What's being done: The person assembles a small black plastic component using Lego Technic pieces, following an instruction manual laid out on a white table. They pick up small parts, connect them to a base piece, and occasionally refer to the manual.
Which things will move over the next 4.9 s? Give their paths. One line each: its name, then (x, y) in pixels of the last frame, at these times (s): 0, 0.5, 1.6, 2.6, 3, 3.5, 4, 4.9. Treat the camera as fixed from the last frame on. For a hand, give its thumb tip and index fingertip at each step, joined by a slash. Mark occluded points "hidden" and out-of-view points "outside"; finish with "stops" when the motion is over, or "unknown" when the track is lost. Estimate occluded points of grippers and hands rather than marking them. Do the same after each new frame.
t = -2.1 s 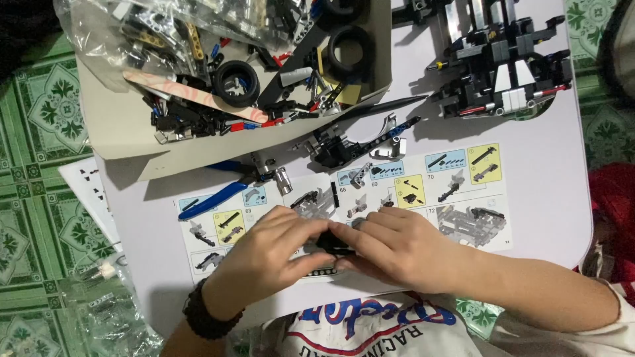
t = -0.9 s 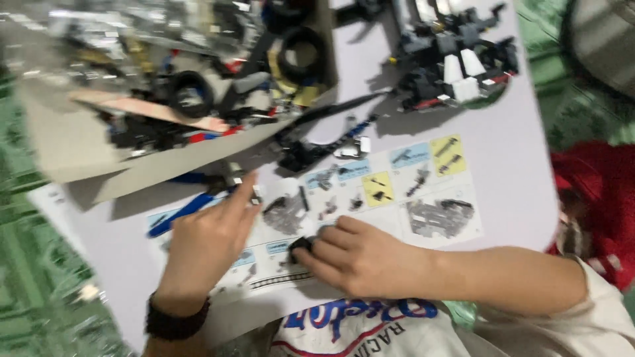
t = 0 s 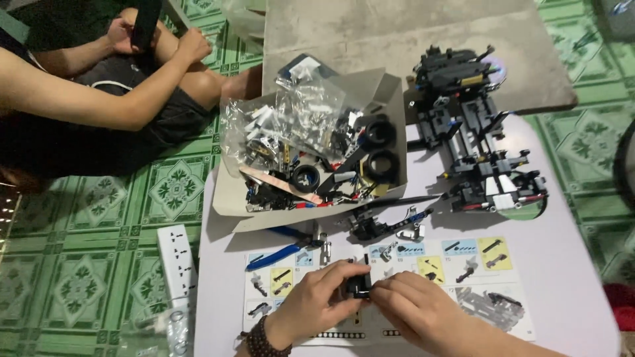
small black Lego subassembly: (357, 285) (358, 274) (363, 282) (364, 278) (365, 280) (365, 278) (365, 280) (364, 270)
left hand: (362, 302)/(368, 271) (359, 289)/(365, 260) (363, 298)/(367, 272) (358, 281)/(366, 269) (359, 284)/(365, 271) (361, 281)/(367, 272) (362, 282)/(367, 272) (362, 273)/(366, 256)
right hand: (378, 304)/(373, 295) (378, 286)/(377, 279) (379, 291)/(386, 293) (385, 283)/(381, 284) (388, 285)/(383, 283) (384, 285)/(385, 285) (387, 288)/(384, 288) (388, 287)/(391, 289)

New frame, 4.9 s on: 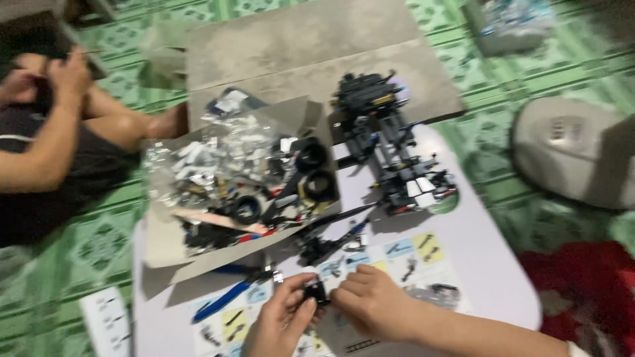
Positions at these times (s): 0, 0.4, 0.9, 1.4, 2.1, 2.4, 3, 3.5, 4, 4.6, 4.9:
small black Lego subassembly: (315, 292) (315, 292) (318, 303) (317, 304) (313, 315) (315, 309) (324, 310) stops
left hand: (313, 295)/(316, 277) (319, 306)/(317, 275) (321, 316)/(315, 286) (324, 320)/(311, 281) (318, 328)/(314, 301) (321, 320)/(309, 294) (323, 321)/(318, 294) (321, 325)/(319, 297) (322, 326)/(311, 296) (323, 325)/(312, 296) (323, 324)/(316, 296)
right hand: (338, 304)/(343, 305) (331, 303)/(337, 303) (333, 320)/(316, 279) (329, 318)/(313, 286) (324, 323)/(304, 295) (324, 315)/(307, 292) (325, 316)/(313, 286) (323, 316)/(315, 296) (322, 319)/(325, 302) (321, 325)/(348, 321) (319, 323)/(340, 324)

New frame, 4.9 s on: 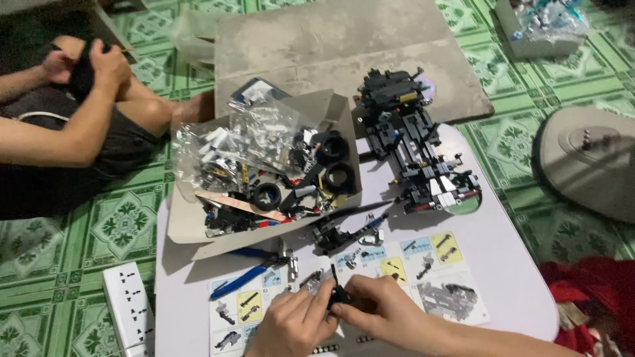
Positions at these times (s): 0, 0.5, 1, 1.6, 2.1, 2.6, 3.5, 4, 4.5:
small black Lego subassembly: (338, 297) (334, 293) (337, 296) (337, 296) (337, 292) (326, 283) (328, 283) (320, 274) (301, 271)
left hand: (337, 309)/(332, 280) (333, 309)/(331, 274) (335, 310)/(334, 276) (330, 300)/(322, 313) (334, 299)/(321, 314) (326, 285)/(323, 309) (324, 286)/(321, 310) (314, 276)/(320, 293) (293, 273)/(306, 290)
right hand: (334, 307)/(354, 310) (334, 301)/(353, 309) (340, 296)/(353, 309) (343, 300)/(350, 308) (342, 299)/(355, 313) (352, 291)/(347, 270) (344, 287)/(345, 281) (348, 285)/(344, 280) (355, 300)/(329, 290)

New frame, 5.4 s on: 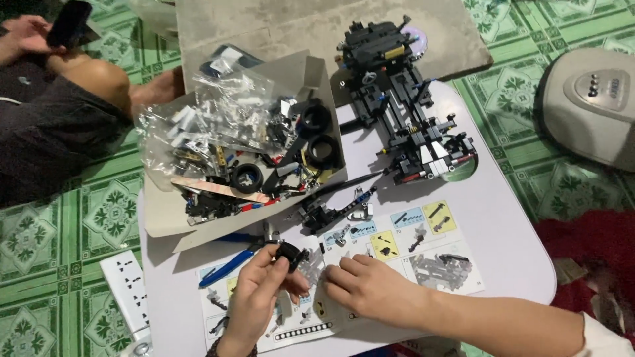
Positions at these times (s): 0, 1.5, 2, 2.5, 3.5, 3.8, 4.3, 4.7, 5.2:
small black Lego subassembly: (290, 256) (334, 287) (330, 274) (317, 276) (310, 267) (311, 262) stops
left hand: (284, 259)/(293, 254) (329, 293)/(332, 280) (323, 280)/(330, 265) (311, 283)/(316, 270) (307, 273)/(307, 267) (307, 270)/(309, 255) (307, 268)/(312, 251) stops
right hand: (335, 289)/(335, 286) outside outside/(340, 356) (335, 332)/(344, 325) (334, 311)/(337, 285) (338, 313)/(339, 286) (360, 299)/(375, 256) (345, 314)/(360, 274) (344, 301)/(361, 273)

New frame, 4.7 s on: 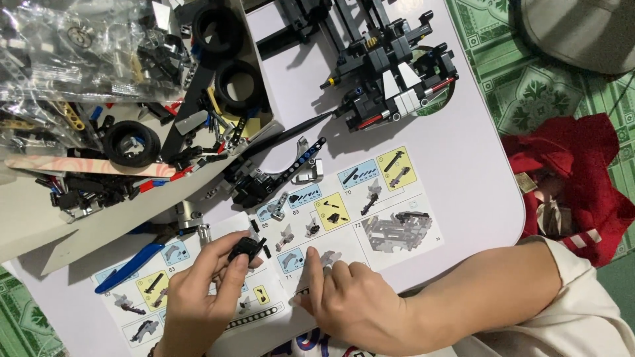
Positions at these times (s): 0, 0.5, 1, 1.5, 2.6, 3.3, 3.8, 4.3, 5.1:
small black Lego subassembly: (247, 249) (245, 248) (246, 247) (245, 245) (243, 258) (247, 253) (248, 254) (236, 254) (230, 255)
left hand: (242, 262)/(245, 233) (240, 259)/(245, 231) (241, 260)/(246, 234) (241, 259)/(245, 222) (241, 276)/(239, 243) (238, 268)/(242, 236) (239, 268)/(242, 241) (226, 268)/(227, 244) (219, 269)/(221, 241)
right hand: (296, 298)/(309, 252) (291, 288)/(309, 252) (283, 300)/(297, 282) (309, 283)/(296, 279) stops

